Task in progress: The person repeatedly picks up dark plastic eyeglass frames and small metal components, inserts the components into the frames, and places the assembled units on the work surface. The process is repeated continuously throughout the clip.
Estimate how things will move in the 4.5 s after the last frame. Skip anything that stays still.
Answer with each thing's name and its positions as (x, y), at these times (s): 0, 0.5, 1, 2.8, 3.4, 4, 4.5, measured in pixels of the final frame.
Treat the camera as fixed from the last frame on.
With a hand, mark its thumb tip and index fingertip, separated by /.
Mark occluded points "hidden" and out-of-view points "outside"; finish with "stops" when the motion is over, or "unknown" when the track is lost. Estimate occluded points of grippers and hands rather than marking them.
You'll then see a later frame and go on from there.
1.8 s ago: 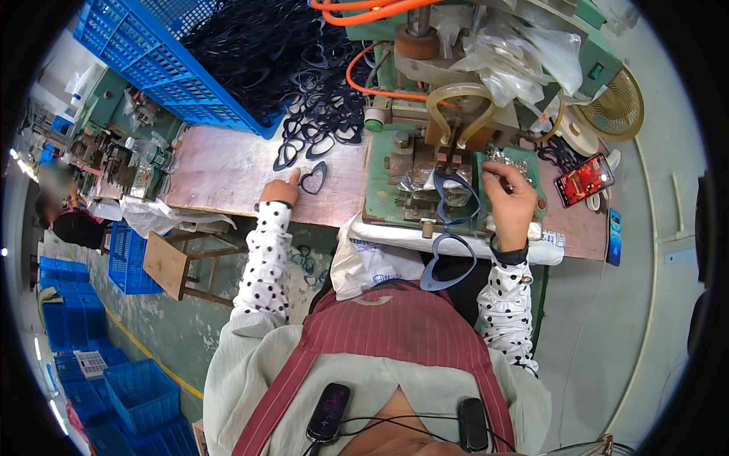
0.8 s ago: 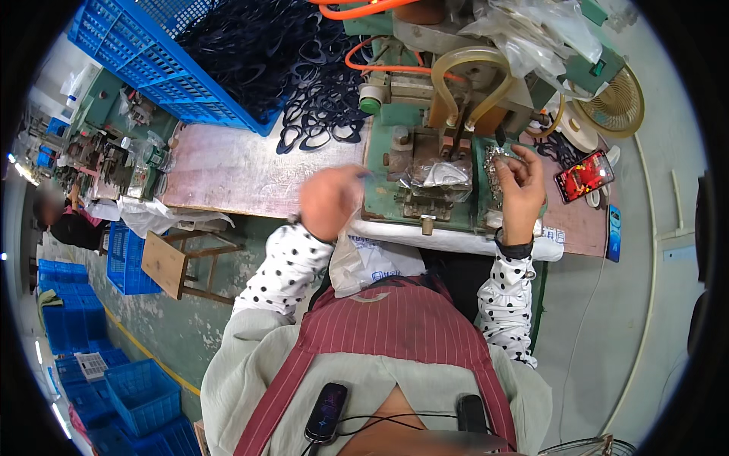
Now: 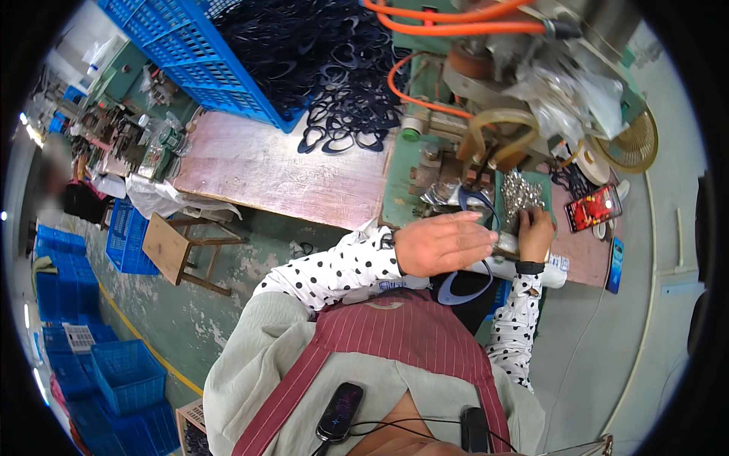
navy heart-shaped eyeglass frame: hidden hidden hidden hidden (297, 147) (352, 151) (414, 217)
left hand: (465, 264)/(489, 247) (389, 107)/(406, 95) (326, 147)/(335, 138) (455, 253)/(481, 238) (312, 158)/(318, 151) (355, 156)/(352, 149) (429, 215)/(443, 197)
right hand: (522, 212)/(528, 212) (538, 209)/(541, 206) (533, 209)/(535, 204) (522, 205)/(525, 201) (526, 205)/(530, 200) (493, 204)/(497, 187) (473, 191)/(496, 168)

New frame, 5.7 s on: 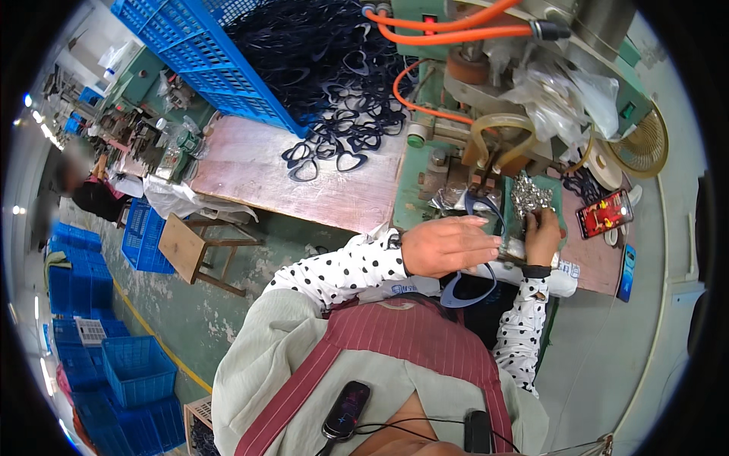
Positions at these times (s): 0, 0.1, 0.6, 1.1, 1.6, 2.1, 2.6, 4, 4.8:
navy heart-shaped eyeglass frame: hidden hidden (331, 124) (339, 153) (452, 243) (409, 194) (411, 158) (477, 251) (473, 250)
left hand: (472, 271)/(495, 253) (463, 269)/(485, 248) (342, 128)/(328, 121) (352, 156)/(351, 150) (466, 257)/(487, 248) (433, 183)/(439, 157) (424, 154)/(427, 139) (468, 259)/(492, 252) (365, 164)/(373, 157)
right hand: (530, 216)/(536, 214) (533, 213)/(537, 212) (539, 215)/(542, 212) (541, 213)/(543, 208) (509, 204)/(511, 197) (505, 201)/(509, 192) (488, 202)/(494, 186) (536, 215)/(539, 214) (544, 216)/(546, 213)

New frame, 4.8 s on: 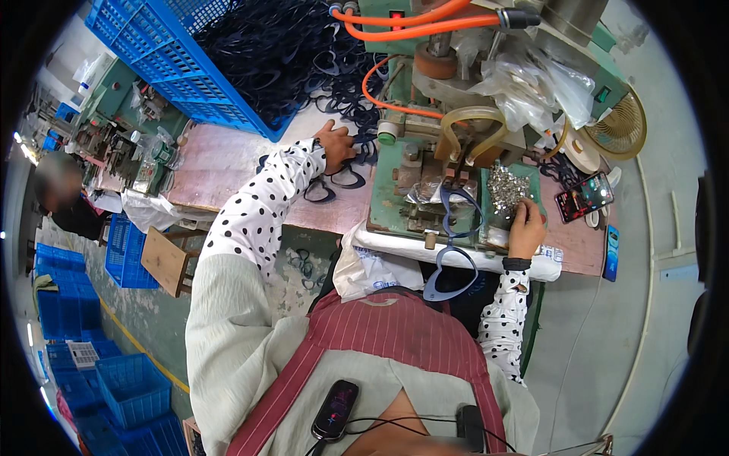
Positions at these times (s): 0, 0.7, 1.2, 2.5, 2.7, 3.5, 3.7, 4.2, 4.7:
navy heart-shaped eyeglass frame: (453, 243) (453, 243) (420, 209) hidden hidden hidden hidden hidden hidden
navy heart-shaped eyeglass frame: hidden (300, 126) (382, 208) (455, 243) (454, 243) (450, 242) stops
navy heart-shaped eyeglass frame: hidden hidden (386, 202) (453, 255) (452, 252) (425, 259) (405, 255) (392, 340) (378, 204)
left hand: (338, 164)/(347, 155) (305, 132)/(310, 124) (387, 191)/(385, 181) (447, 249)/(467, 238) (447, 246)/(468, 238) (430, 254)/(444, 271) (426, 253)/(441, 257) (403, 336)/(420, 339) (377, 196)/(385, 189)
right hand: (522, 203)/(524, 199) (518, 195)/(517, 191) (469, 193)/(470, 177) (533, 199)/(543, 191) (522, 207)/(531, 197) (512, 202)/(514, 199) (519, 202)/(520, 199) (513, 199)/(517, 194) (454, 182)/(475, 163)

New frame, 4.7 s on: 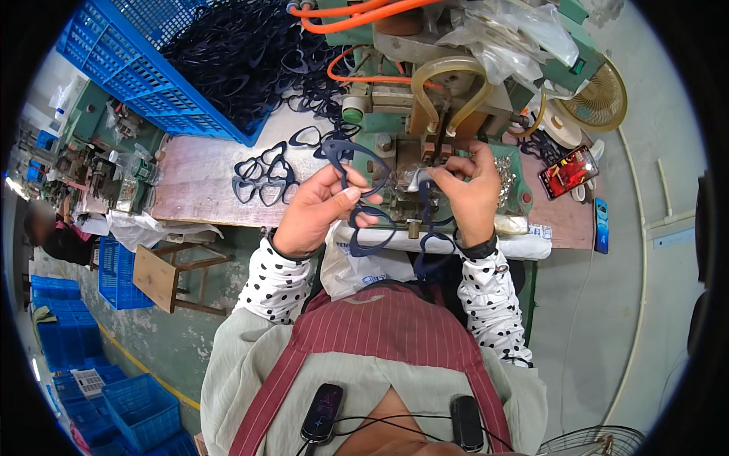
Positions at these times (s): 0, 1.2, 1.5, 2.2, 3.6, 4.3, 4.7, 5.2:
navy heart-shaped eyeglass frame: (359, 198) (434, 230) (434, 228) (449, 224) hidden hidden hidden hidden
navy heart-shaped eyeglass frame: hidden (245, 182) (245, 182) (239, 184) (438, 236) (442, 229) stops
navy heart-shaped eyeglass frame: hidden hidden hidden hidden (268, 154) (268, 154) (269, 156) (302, 187)
left hand: (354, 190)/(361, 183) (431, 214)/(441, 213) (433, 212)/(442, 212) (260, 182)/(252, 189) (431, 250)/(454, 240) (418, 236)/(435, 224) (274, 172)/(273, 169) (302, 161)/(308, 166)
right hand: (432, 168)/(452, 148) (504, 178)/(515, 168) (496, 194)/(507, 186) (509, 184)/(510, 182) (465, 167)/(483, 145) (503, 183)/(505, 180) (506, 181)/(507, 177) (492, 176)/(492, 166)

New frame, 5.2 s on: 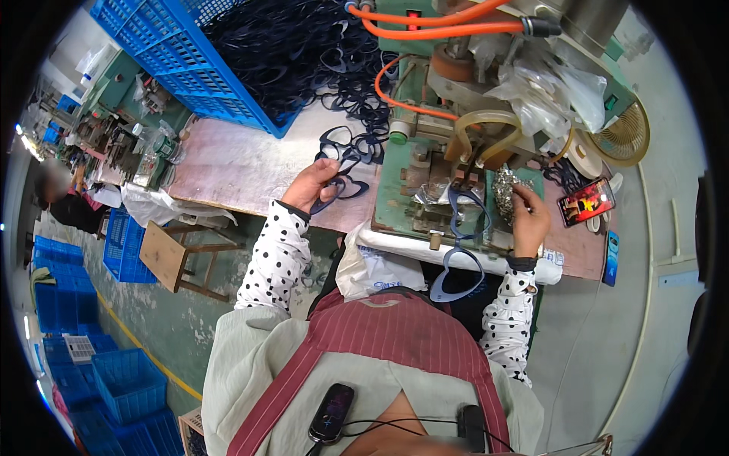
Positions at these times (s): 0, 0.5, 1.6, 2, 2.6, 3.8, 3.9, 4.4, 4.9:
navy heart-shaped eyeglass frame: (329, 185) (370, 171) (459, 242) (458, 244) (458, 244) hidden hidden hidden hidden
navy heart-shaped eyeglass frame: hidden (322, 173) (322, 173) (318, 171) (315, 168) (460, 245) stops
navy heart-shaped eyeglass frame: (345, 182) (345, 182) (345, 182) (345, 182) (345, 182) (345, 182) (345, 182) (345, 182) (339, 168)
left hand: (332, 160)/(337, 165) (373, 172)/(376, 160) (457, 258)/(480, 244) (345, 178)/(343, 173) (320, 158)/(302, 162) (452, 254)/(474, 243) (452, 254)/(473, 242) (412, 213)/(411, 201) (339, 155)/(324, 166)
right hand: (514, 197)/(516, 187) (470, 194)/(485, 177) (514, 208)/(520, 206) (513, 207)/(518, 205) (521, 206)/(524, 202) (518, 203)/(529, 193) (516, 207)/(526, 198) stops

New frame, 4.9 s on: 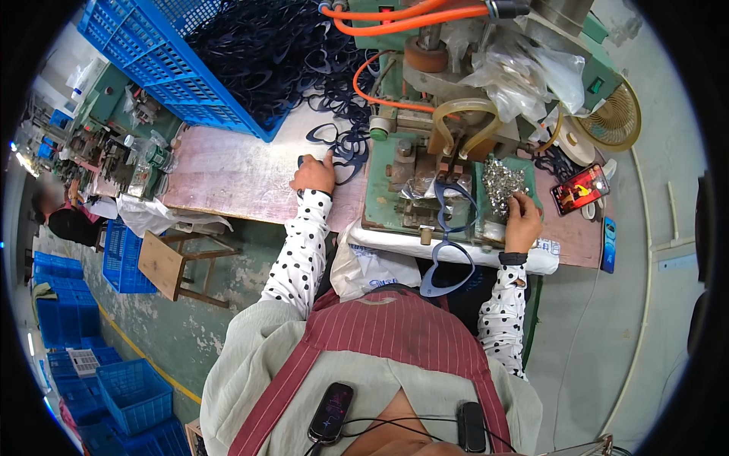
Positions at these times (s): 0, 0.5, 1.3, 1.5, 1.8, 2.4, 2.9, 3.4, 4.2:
navy heart-shaped eyeglass frame: (328, 169) (312, 157) (443, 243) (449, 238) (447, 237) (449, 239) (449, 239) (447, 237) hidden
navy heart-shaped eyeglass frame: hidden hidden hidden hidden hidden (325, 136) (293, 134) (298, 136) (446, 238)
navy heart-shaped eyeglass frame: hidden hidden hidden hidden hidden hidden (298, 132) (304, 136) (472, 250)
left hand: (328, 155)/(314, 168) (316, 158)/(306, 163) (435, 250)/(458, 241) (443, 249)/(466, 238) (444, 251)/(467, 236) (335, 152)/(345, 144) (295, 130)/(301, 142) (304, 134)/(304, 126) (446, 250)/(463, 242)
right hand: (513, 199)/(517, 194) (488, 184)/(488, 173) (462, 179)/(485, 153) (519, 196)/(531, 187) (503, 211)/(513, 199) (516, 197)/(517, 194) (517, 195)/(519, 192) (459, 186)/(469, 168) (519, 185)/(532, 175)

